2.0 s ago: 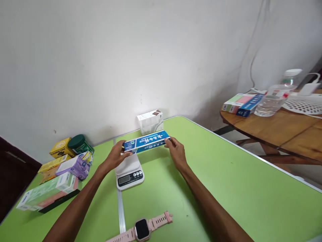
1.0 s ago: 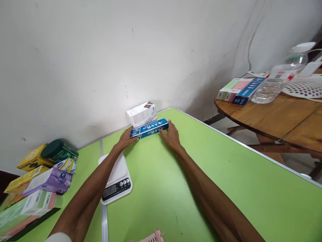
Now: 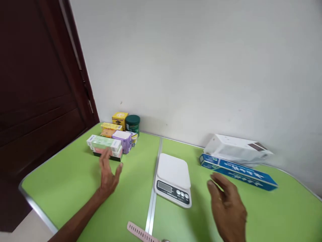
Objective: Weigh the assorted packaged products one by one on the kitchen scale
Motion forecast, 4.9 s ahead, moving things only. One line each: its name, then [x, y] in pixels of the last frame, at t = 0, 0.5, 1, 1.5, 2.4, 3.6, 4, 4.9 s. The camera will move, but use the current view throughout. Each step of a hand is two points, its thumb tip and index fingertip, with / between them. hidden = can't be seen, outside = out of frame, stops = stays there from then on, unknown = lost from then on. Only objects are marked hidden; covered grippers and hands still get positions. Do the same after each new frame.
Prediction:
light green toothpaste box: [105, 143] [105, 144] [136, 150] [174, 172] [238, 168] stops
left hand: [121, 163]/[111, 150] [89, 142]/[92, 140] [116, 161]/[111, 145] [154, 174]/[150, 159] [154, 182]/[150, 161] [216, 182]/[205, 158] [133, 168]/[126, 150] [104, 149]/[104, 148]
right hand: [209, 181]/[211, 174] [111, 154]/[120, 143] [143, 163]/[155, 149] [200, 187]/[197, 177] [200, 192]/[197, 179] [270, 185]/[285, 183] [176, 176]/[177, 162] [119, 163]/[127, 150]

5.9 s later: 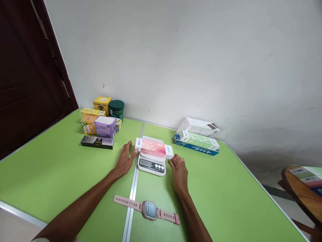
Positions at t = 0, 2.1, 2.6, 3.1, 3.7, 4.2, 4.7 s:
black and white toothpaste box: [98, 142] [98, 142] [96, 142] [116, 140] [155, 145] stops
left hand: [136, 149]/[132, 141] [166, 155]/[162, 140] [91, 139]/[82, 135] [108, 142]/[100, 133] [146, 146]/[137, 135] [135, 142]/[132, 137] [137, 144]/[133, 137]
right hand: [181, 157]/[172, 152] [191, 148]/[197, 140] [105, 149]/[112, 138] [130, 150]/[140, 137] [170, 152]/[171, 146] [181, 157]/[176, 151] [180, 157]/[174, 151]

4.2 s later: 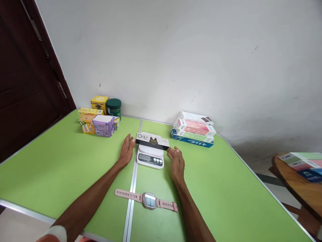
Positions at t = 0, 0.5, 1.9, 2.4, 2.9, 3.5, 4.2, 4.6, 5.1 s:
black and white toothpaste box: [152, 141] [152, 141] [200, 123] stops
purple soft pack: [104, 125] [104, 125] [104, 125] [104, 125] [104, 124] [105, 128] [153, 135] stops
left hand: [133, 139]/[131, 134] [135, 141]/[131, 134] [195, 128]/[183, 117] [110, 133]/[98, 124] [101, 131]/[94, 125] [104, 132]/[96, 126] [149, 150]/[144, 134] [139, 144]/[137, 134] [131, 139]/[132, 136]
right hand: [178, 150]/[173, 146] [176, 150]/[171, 146] [221, 126]/[222, 127] [139, 137]/[140, 131] [105, 129]/[112, 123] unknown

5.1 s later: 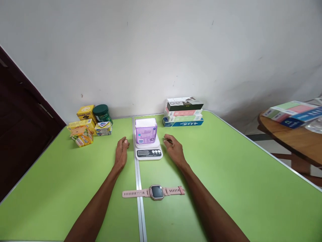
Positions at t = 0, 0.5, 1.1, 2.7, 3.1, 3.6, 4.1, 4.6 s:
purple soft pack: [146, 132] [146, 132] [145, 128] [204, 124] stops
orange tissue pack: [81, 135] [81, 135] [81, 135] [81, 135] [81, 135] [84, 137] [88, 151] [135, 132]
left hand: [125, 140]/[126, 137] [128, 141]/[127, 138] [145, 137]/[142, 124] [145, 161]/[143, 149] [80, 144]/[69, 144] [75, 138]/[81, 136] [83, 153]/[87, 147] [131, 140]/[128, 129]
right hand: [164, 141]/[163, 137] [164, 141]/[161, 138] [146, 137]/[149, 123] [200, 139]/[197, 135] [100, 149]/[101, 142] [87, 150]/[92, 135] [96, 163]/[96, 148] [141, 146]/[141, 131]

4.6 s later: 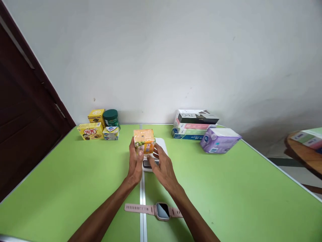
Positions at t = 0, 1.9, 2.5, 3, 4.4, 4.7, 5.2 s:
orange tissue pack: [144, 141] [155, 140] [155, 140] [155, 139] [197, 142] stops
left hand: [139, 150]/[136, 137] [134, 148]/[136, 145] [140, 153]/[134, 141] [161, 147]/[153, 136] [194, 167]/[176, 138] [118, 151]/[111, 141] [110, 140]/[105, 135]
right hand: [148, 156]/[150, 141] [176, 155]/[173, 151] [174, 154]/[171, 149] [163, 150]/[164, 140] [193, 152]/[204, 142] [158, 148]/[159, 141] [110, 137]/[119, 128]

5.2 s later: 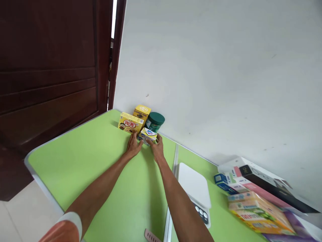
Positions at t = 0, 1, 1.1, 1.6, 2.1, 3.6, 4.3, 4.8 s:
white and yellow soap box: [148, 136] [174, 157] [188, 168] [202, 183] [197, 183] outside outside outside
left hand: [143, 141]/[139, 132] [163, 162]/[163, 152] [176, 173]/[176, 162] [185, 186]/[190, 176] [175, 171]/[172, 168] outside outside [163, 167]/[164, 157]
right hand: [147, 138]/[156, 134] [172, 166]/[179, 161] [186, 178]/[193, 171] [202, 196]/[206, 183] [236, 207]/[216, 196] outside outside outside

